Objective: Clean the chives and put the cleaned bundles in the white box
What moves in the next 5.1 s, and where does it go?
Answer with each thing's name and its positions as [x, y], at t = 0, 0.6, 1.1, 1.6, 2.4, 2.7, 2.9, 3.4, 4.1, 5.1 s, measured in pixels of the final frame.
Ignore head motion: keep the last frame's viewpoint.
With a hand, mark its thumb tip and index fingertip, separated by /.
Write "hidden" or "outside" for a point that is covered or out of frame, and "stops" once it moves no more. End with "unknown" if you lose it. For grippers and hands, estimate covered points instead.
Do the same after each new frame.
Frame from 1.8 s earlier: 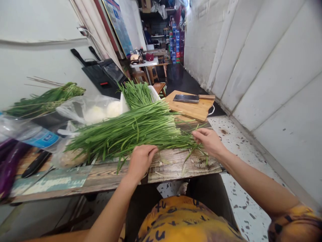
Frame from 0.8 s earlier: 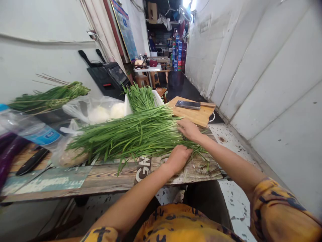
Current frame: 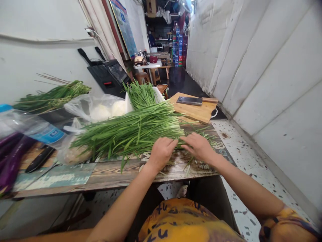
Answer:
small bunch of green chives: [149, 146] [134, 150] [141, 143] [143, 143] [145, 145] [146, 145] [146, 144] [146, 145] [139, 142] [146, 145]
left hand: [175, 146]/[178, 141] [153, 149]/[158, 141] [166, 136]/[168, 130] [168, 137]/[170, 134] [171, 141]/[174, 138] [172, 142]/[174, 140] [171, 140]/[172, 138] [170, 141]/[174, 139] [157, 134]/[158, 131] [171, 143]/[174, 142]
right hand: [182, 144]/[181, 142] [179, 125]/[180, 129] [176, 131]/[174, 132] [181, 129]/[178, 130] [174, 137]/[173, 139] [179, 129]/[179, 133] [181, 132]/[183, 135] [175, 135]/[176, 139] [181, 129]/[187, 136] [177, 143]/[176, 142]

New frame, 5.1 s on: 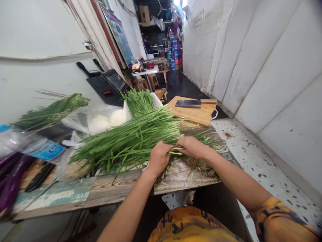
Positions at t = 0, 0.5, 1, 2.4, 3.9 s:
small bunch of green chives: [146, 154] [146, 153] [147, 153] [138, 151] [143, 153]
left hand: [171, 150]/[175, 148] [173, 148]/[175, 147] [173, 149]/[175, 148] [161, 142]/[162, 135] [165, 147]/[172, 142]
right hand: [178, 149]/[176, 149] [188, 129]/[191, 135] [182, 143]/[184, 146] [177, 135]/[175, 134] [174, 143]/[176, 143]

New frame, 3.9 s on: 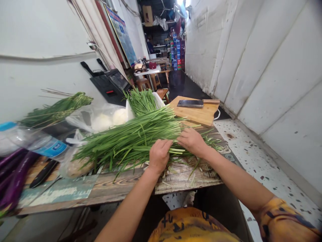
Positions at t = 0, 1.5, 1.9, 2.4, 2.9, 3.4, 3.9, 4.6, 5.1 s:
left hand: [167, 146]/[174, 141] [168, 147]/[174, 143] [166, 148]/[173, 141] [169, 149]/[175, 142] [160, 142]/[162, 138] [166, 143]/[168, 137] [168, 144]/[173, 140] [167, 148]/[175, 141] [167, 148]/[174, 142]
right hand: [177, 142]/[178, 143] [176, 143]/[175, 144] [182, 141]/[178, 134] [180, 132]/[179, 137] [183, 134]/[183, 135] [182, 135]/[182, 138] [182, 138]/[179, 139] [189, 128]/[194, 134] [188, 128]/[191, 136]

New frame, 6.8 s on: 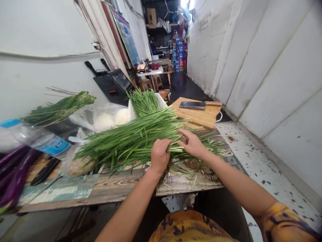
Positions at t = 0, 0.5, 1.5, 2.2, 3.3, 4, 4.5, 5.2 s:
left hand: [169, 146]/[173, 142] [163, 143]/[165, 138] [173, 144]/[175, 144] [173, 148]/[176, 145] [169, 148]/[172, 140] [170, 147]/[176, 142] [169, 150]/[177, 144] [171, 149]/[176, 146]
right hand: [178, 141]/[175, 136] [181, 135]/[182, 138] [181, 136]/[184, 143] [186, 135]/[187, 139] [184, 137]/[188, 139] [178, 142]/[176, 141] [186, 137]/[187, 140] [184, 132]/[187, 137]

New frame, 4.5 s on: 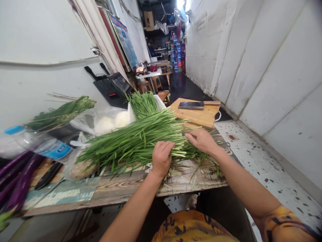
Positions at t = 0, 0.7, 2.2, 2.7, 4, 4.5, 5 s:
right hand: [186, 137]/[187, 140] [183, 132]/[187, 137] [180, 135]/[180, 138] [179, 146]/[178, 146] [178, 140]/[185, 145] [186, 130]/[185, 137] [186, 130]/[189, 138]

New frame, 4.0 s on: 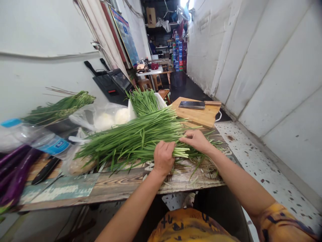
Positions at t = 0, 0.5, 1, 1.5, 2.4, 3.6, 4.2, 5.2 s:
right hand: [178, 139]/[185, 144] [187, 129]/[185, 136] [187, 129]/[189, 137] [183, 143]/[186, 146] [186, 145]/[184, 147] [182, 134]/[182, 137] [178, 141]/[179, 144] [184, 138]/[183, 139]

